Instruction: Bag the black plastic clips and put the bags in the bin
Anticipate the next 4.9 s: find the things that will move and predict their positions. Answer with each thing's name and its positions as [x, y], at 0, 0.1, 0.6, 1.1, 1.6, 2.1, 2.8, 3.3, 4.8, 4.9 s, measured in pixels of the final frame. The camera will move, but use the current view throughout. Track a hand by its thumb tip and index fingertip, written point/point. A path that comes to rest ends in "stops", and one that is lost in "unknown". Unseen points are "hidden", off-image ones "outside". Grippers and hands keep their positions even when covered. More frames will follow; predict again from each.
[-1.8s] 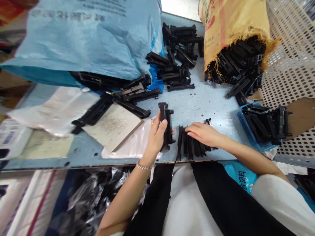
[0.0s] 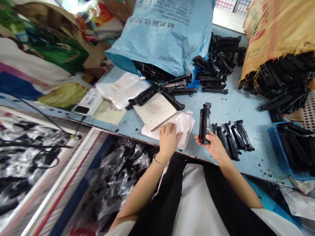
pair of black plastic clips: [204, 123] [203, 123] [202, 122] [194, 120] [194, 119] [198, 149] [194, 138] hidden hidden hidden
pair of black plastic clips: [220, 136] [220, 136] [220, 136] [220, 136] [220, 136] [220, 136] [220, 136] [217, 138] [187, 141] [187, 136]
small clear plastic bag: [180, 128] [179, 128] [179, 127] [177, 130] [176, 129] [181, 127] [192, 135] [101, 198] hidden hidden
left hand: [180, 131]/[179, 129] [178, 131]/[179, 132] [184, 136]/[181, 133] [178, 129]/[177, 131] [166, 132]/[167, 133] [179, 137]/[185, 124] [194, 160]/[205, 148] [125, 181]/[120, 187] [173, 136]/[182, 123] [179, 146]/[191, 133]
right hand: [204, 135]/[201, 135] [204, 135]/[200, 135] [203, 134]/[198, 133] [195, 134]/[190, 130] [195, 129]/[194, 129] [212, 154]/[199, 159] [195, 148]/[193, 146] [213, 149]/[220, 138] [197, 143]/[189, 149] [193, 138]/[188, 145]

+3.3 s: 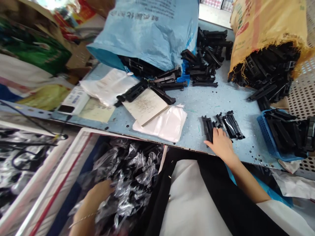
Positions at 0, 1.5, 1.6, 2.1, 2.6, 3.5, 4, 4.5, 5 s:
pair of black plastic clips: [209, 128] [178, 132] [177, 126] [134, 166] hidden hidden hidden hidden hidden
pair of black plastic clips: [221, 125] [221, 125] [221, 125] [221, 125] [216, 132] [180, 110] [175, 126] [120, 174] hidden
pair of black plastic clips: [229, 127] [229, 127] [229, 127] [229, 127] [229, 127] [229, 127] [229, 127] [227, 127] [211, 126]
small clear plastic bag: [171, 123] [172, 117] [173, 122] [138, 161] hidden hidden hidden hidden hidden
small clear plastic bag: hidden hidden hidden [171, 123] [171, 123] [167, 121] [175, 122] [110, 177] hidden
left hand: [119, 178]/[113, 185] [164, 128]/[172, 115] [171, 137]/[181, 123] [134, 167]/[138, 153] [161, 135]/[163, 133] [156, 123]/[164, 119] [177, 145]/[187, 130] [124, 176]/[119, 181] [170, 127]/[170, 127]
right hand: [206, 139]/[212, 128] [188, 133]/[181, 140] [185, 129]/[180, 137] [205, 141]/[204, 135] [219, 145]/[224, 139] [187, 121]/[184, 122] [182, 134]/[180, 136] [227, 136]/[232, 129] [212, 137]/[214, 133]

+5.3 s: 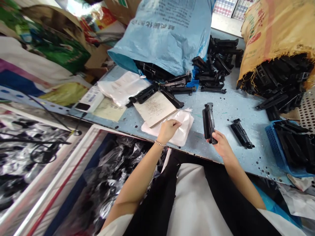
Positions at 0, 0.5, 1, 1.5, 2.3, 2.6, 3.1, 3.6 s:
pair of black plastic clips: [209, 123] [196, 107] [198, 106] [196, 111] [182, 131] [132, 172] hidden hidden
pair of black plastic clips: [242, 133] [242, 133] [242, 133] [242, 133] [242, 133] [239, 132] [222, 139] [213, 127]
small clear plastic bag: [181, 126] [180, 126] [180, 126] [179, 125] [176, 127] [123, 172] hidden hidden
left hand: [181, 124]/[180, 128] [181, 126]/[179, 126] [179, 125]/[179, 129] [167, 124]/[175, 117] [175, 153]/[182, 144] [132, 172]/[134, 170] [184, 126]/[183, 127] [180, 126]/[179, 128]
right hand: [211, 133]/[207, 133] [200, 114]/[196, 117] [202, 114]/[198, 117] [200, 121]/[197, 122] [197, 149]/[192, 138] [236, 131]/[240, 126] [224, 143]/[219, 138] [216, 132]/[208, 130]

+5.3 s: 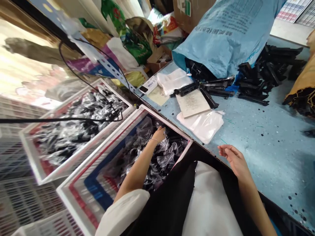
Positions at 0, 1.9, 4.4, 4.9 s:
pair of black plastic clips: hidden [307, 119] [253, 137] [280, 153]
pair of black plastic clips: hidden [258, 133] [258, 130] [249, 131]
left hand: [167, 134]/[167, 128] [261, 119]/[254, 122] [232, 135]/[230, 129] [255, 136]/[248, 119]
right hand: [226, 148]/[222, 147] [278, 143]/[275, 139] [250, 139]/[245, 136] [251, 138]/[248, 133]

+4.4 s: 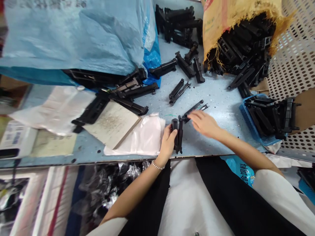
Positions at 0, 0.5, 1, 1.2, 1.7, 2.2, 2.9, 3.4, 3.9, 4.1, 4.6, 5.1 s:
pair of black plastic clips: [177, 134] [205, 138] stops
pair of black plastic clips: [194, 110] [187, 116] [197, 116] [199, 114] [191, 129] [185, 141] [186, 134] [172, 137] [178, 139] [196, 139] stops
pair of black plastic clips: [179, 91] [179, 91] [179, 91] [179, 91] [179, 91] [179, 91] [179, 91] [179, 91] [179, 91] [177, 93] [179, 118] [174, 120]
left hand: [176, 129]/[174, 123] [191, 120]/[180, 106] [193, 124]/[191, 113] [196, 119]/[195, 112] [194, 119]/[192, 109] [191, 123]/[193, 129] [190, 126]/[186, 113] [183, 115]/[183, 112] [178, 128]/[177, 123] [183, 129]/[176, 119] [179, 117]/[176, 104] [176, 112]/[171, 101]
right hand: [191, 123]/[187, 122] [192, 121]/[189, 117] [198, 113]/[201, 112] [198, 117]/[199, 115] [198, 118]/[199, 117] [192, 130]/[202, 128] [196, 116]/[200, 130] [186, 128]/[191, 133] [183, 106]/[178, 104] [181, 95]/[176, 87] [186, 117]/[190, 113] [176, 141]/[184, 137]

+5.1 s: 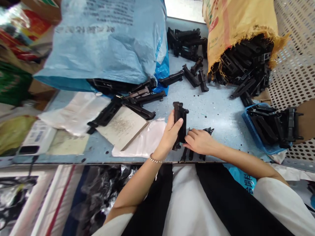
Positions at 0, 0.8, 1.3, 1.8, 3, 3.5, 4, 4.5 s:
pair of black plastic clips: [205, 144] [205, 144] [205, 144] [205, 144] [205, 144] [205, 144] [205, 144] [211, 137]
pair of black plastic clips: [180, 125] [190, 146] stops
pair of black plastic clips: [203, 81] [201, 86] [191, 128] [179, 123] [181, 142] stops
pair of black plastic clips: [190, 76] [190, 76] [190, 76] [190, 76] [170, 105] [186, 119] [182, 129] [178, 137]
left hand: [181, 118]/[177, 108] [183, 127]/[178, 117] [194, 124]/[194, 125] [182, 119]/[183, 120] [176, 109]/[168, 102] [192, 126]/[182, 109] unknown
right hand: [180, 145]/[187, 142] [203, 98]/[201, 91] [197, 122]/[200, 118] [185, 147]/[190, 141] [187, 115]/[185, 110] [191, 110]/[194, 117] [181, 144]/[186, 142] [209, 144]/[216, 129]

